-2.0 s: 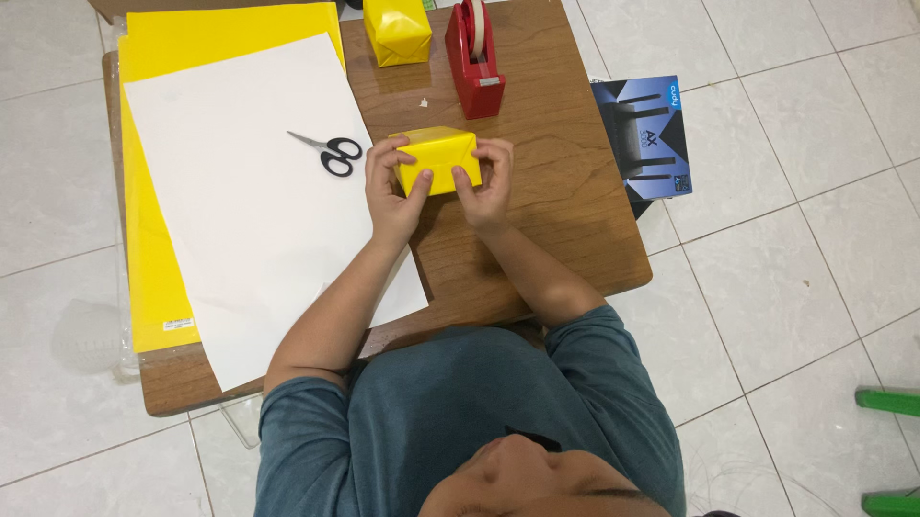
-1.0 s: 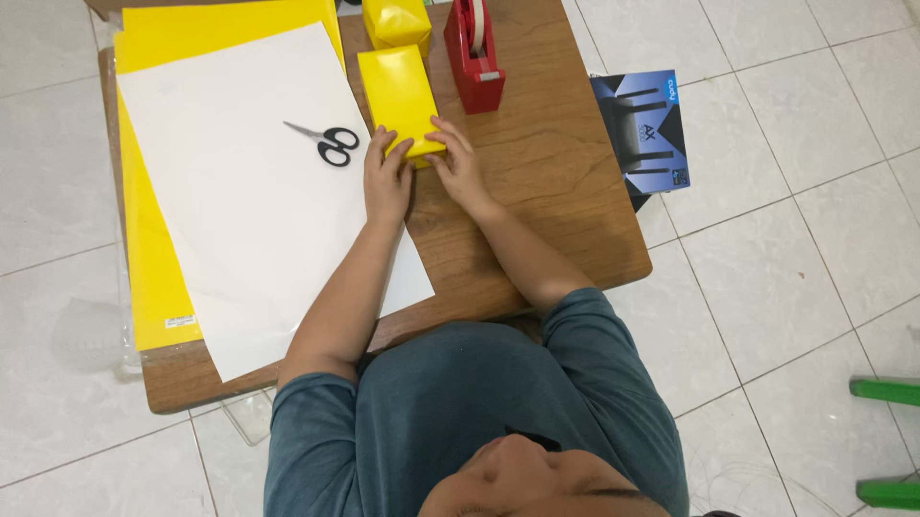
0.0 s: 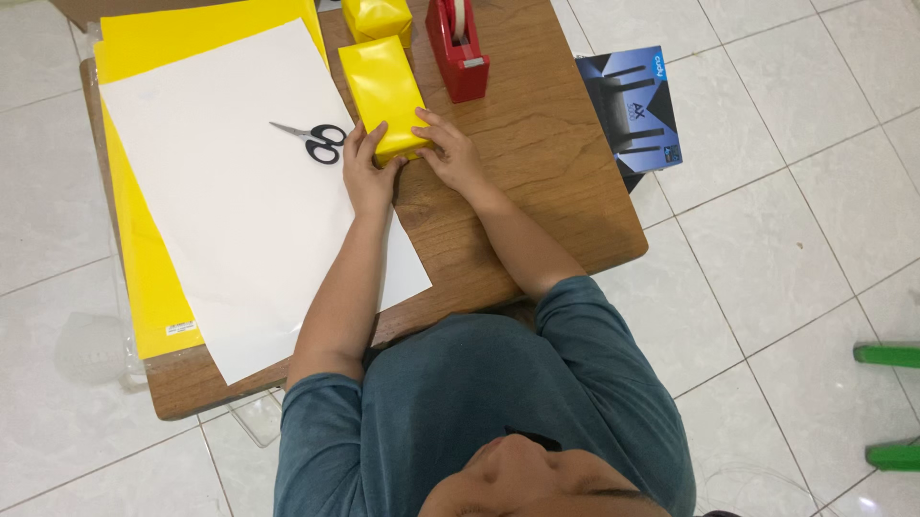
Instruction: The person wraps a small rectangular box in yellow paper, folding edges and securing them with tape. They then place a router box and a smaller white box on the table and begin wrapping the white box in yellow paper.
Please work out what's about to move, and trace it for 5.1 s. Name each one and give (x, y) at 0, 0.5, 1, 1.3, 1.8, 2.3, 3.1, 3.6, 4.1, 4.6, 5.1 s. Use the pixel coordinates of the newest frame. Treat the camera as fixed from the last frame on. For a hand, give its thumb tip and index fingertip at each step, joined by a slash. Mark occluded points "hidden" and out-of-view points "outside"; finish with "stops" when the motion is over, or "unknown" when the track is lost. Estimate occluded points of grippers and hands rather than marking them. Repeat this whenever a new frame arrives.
right hand: (420, 153)/(415, 132) (441, 113)/(443, 92) (473, 43)/(470, 52) (473, 46)/(474, 54) (474, 45)/(473, 55) (478, 68)/(480, 75) (474, 95)/(476, 94) (417, 158)/(415, 153) (416, 156)/(413, 150) (415, 157)/(409, 150) (411, 149)/(413, 141)

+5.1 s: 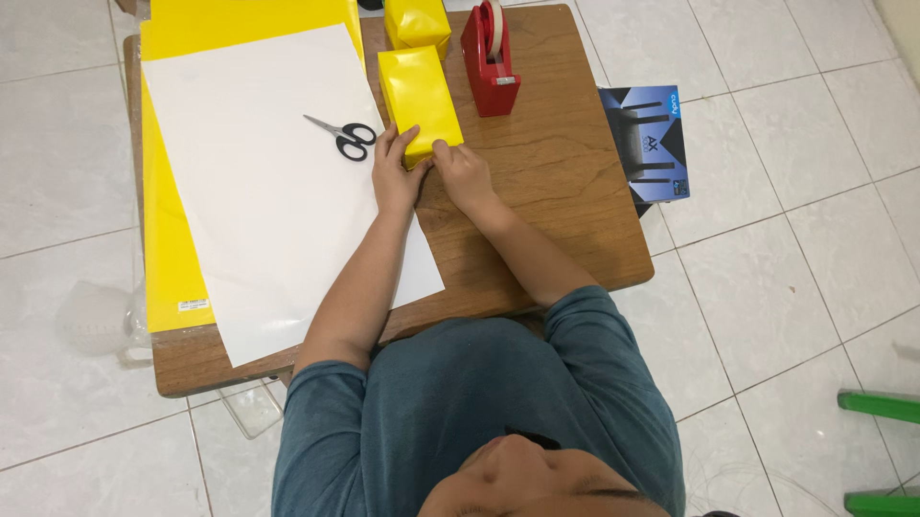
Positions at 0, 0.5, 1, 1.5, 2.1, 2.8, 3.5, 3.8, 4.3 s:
long yellow wrapped box: (420, 103) (416, 105) (415, 105) (418, 106) (423, 103) (423, 103) (434, 129) (421, 138) (415, 106)
left hand: (430, 164)/(416, 130) (429, 166)/(415, 132) (425, 161)/(413, 131) (418, 161)/(411, 130) (359, 140)/(357, 125) (363, 161)/(344, 129) (421, 145)/(413, 103) (413, 135)/(412, 114) (423, 159)/(422, 136)
right hand: (435, 156)/(438, 149) (432, 161)/(452, 129) (438, 162)/(440, 129) (438, 164)/(439, 131) (410, 230)/(392, 224) (445, 167)/(432, 148) (451, 157)/(461, 142) (428, 171)/(441, 168) (434, 160)/(449, 110)

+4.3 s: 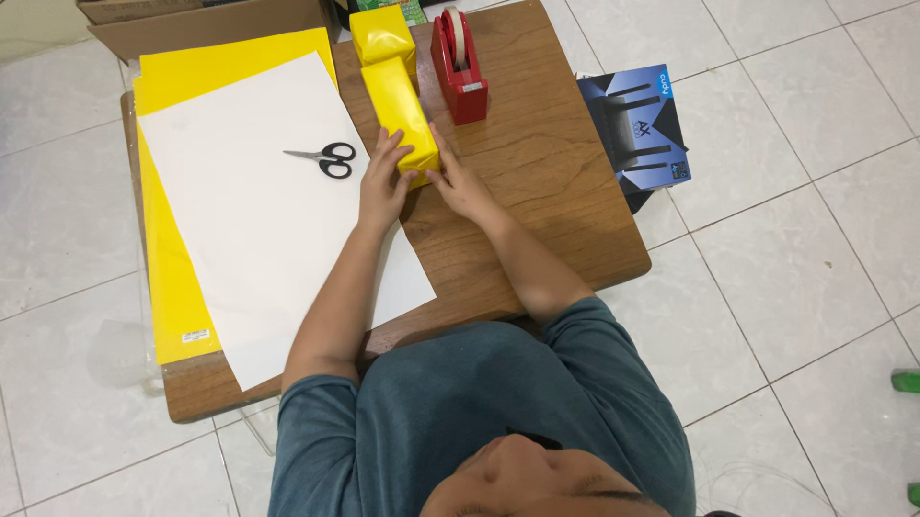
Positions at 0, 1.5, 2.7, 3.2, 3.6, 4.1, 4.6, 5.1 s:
left hand: (414, 171)/(409, 149) (413, 162)/(395, 134) (406, 163)/(389, 138) (420, 175)/(413, 152) (418, 173)/(413, 159) (417, 173)/(411, 157) (434, 195)/(418, 180) (429, 183)/(420, 181)
right hand: (424, 170)/(432, 120) (483, 74)/(487, 79) (492, 103)/(503, 108) (454, 167)/(452, 156) (441, 177)/(435, 166) (439, 183)/(443, 152) stops

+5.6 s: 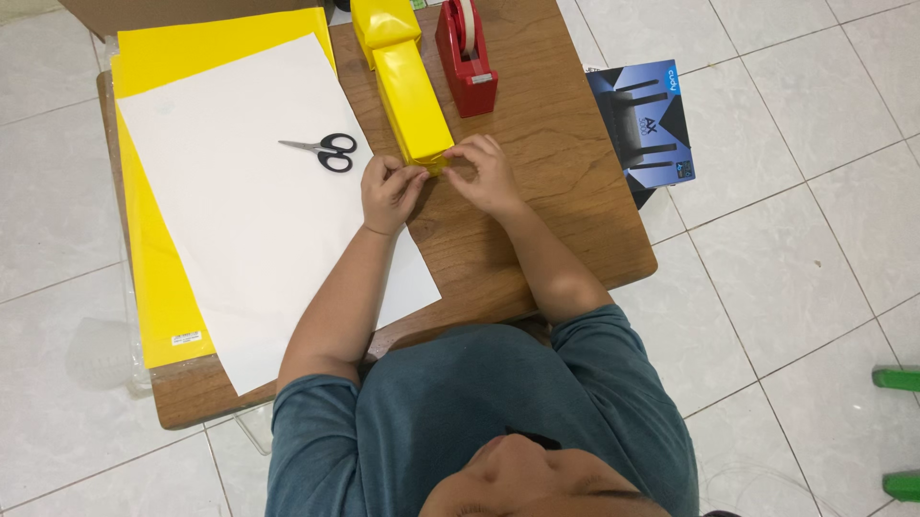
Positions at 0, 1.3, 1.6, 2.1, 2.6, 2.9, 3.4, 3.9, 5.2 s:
left hand: (426, 174)/(418, 170) (428, 170)/(420, 169) (426, 170)/(418, 170) (422, 165)/(414, 163) (422, 164)/(412, 165) (420, 160)/(410, 162) (418, 157)/(401, 157) (410, 158)/(409, 156) (423, 177)/(402, 126)
right hand: (448, 171)/(450, 158) (440, 164)/(447, 164) (439, 163)/(445, 161) (434, 163)/(440, 161) (431, 161)/(439, 160) (432, 160)/(439, 159) (433, 155)/(440, 127) (433, 150)/(434, 134) (451, 152)/(462, 131)

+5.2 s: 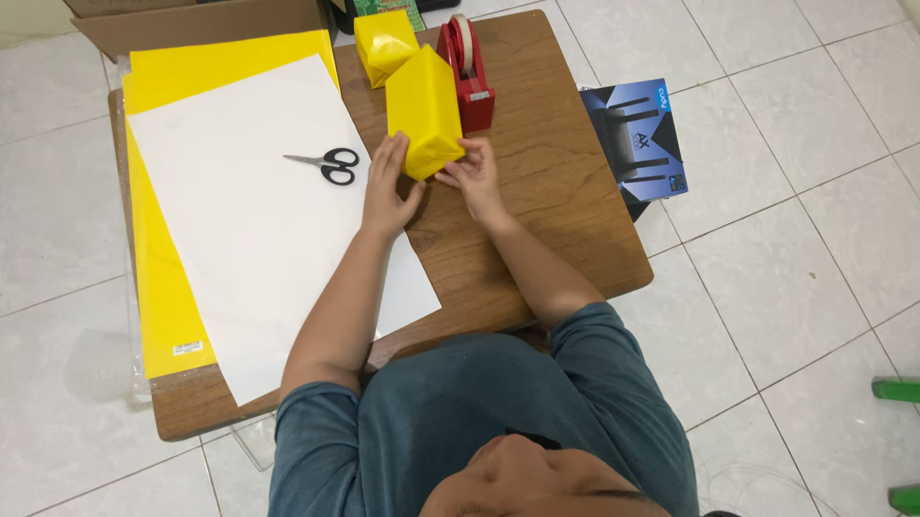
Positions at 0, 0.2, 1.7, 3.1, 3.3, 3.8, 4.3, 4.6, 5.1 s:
long yellow wrapped box: (424, 112) (405, 128) (400, 123) (413, 116) stops
left hand: (423, 187)/(402, 138) (429, 181)/(376, 135) (412, 168)/(386, 138) (414, 172)/(414, 155) (413, 171)/(414, 155) (412, 174)/(387, 137) stops
right hand: (449, 163)/(460, 143) (441, 169)/(447, 154) (428, 174)/(419, 147) (435, 170)/(433, 140) (439, 167)/(432, 141) (491, 118)/(489, 100) (478, 81)/(478, 88) (483, 96)/(484, 105) (484, 104)/(492, 108)

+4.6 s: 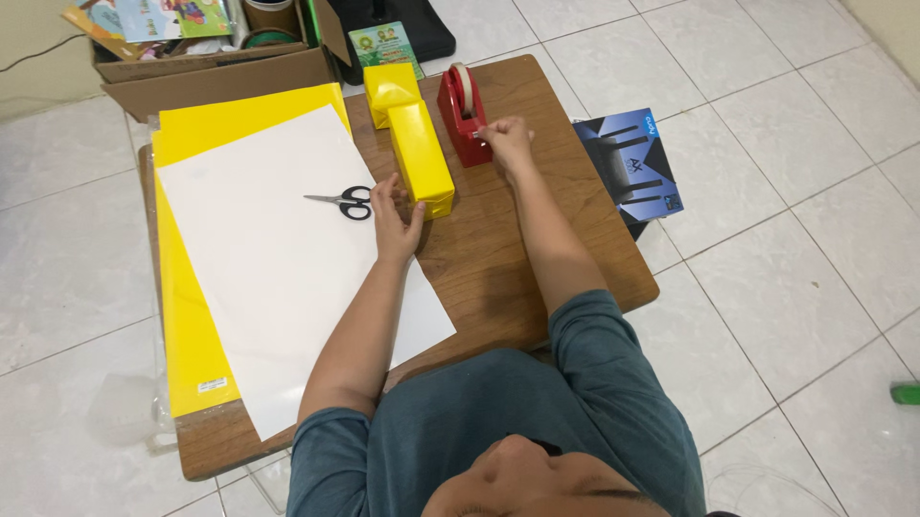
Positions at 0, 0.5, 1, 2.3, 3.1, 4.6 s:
left hand: (420, 201)/(397, 174) (421, 203)/(395, 174) (419, 205)/(393, 176) (439, 220)/(431, 218) (435, 218)/(428, 217) (430, 209)/(422, 212)
right hand: (480, 130)/(481, 138) (481, 138)/(488, 141) (482, 171)/(479, 167) (450, 215)/(446, 185) (446, 223)/(446, 211) (440, 205)/(447, 202)

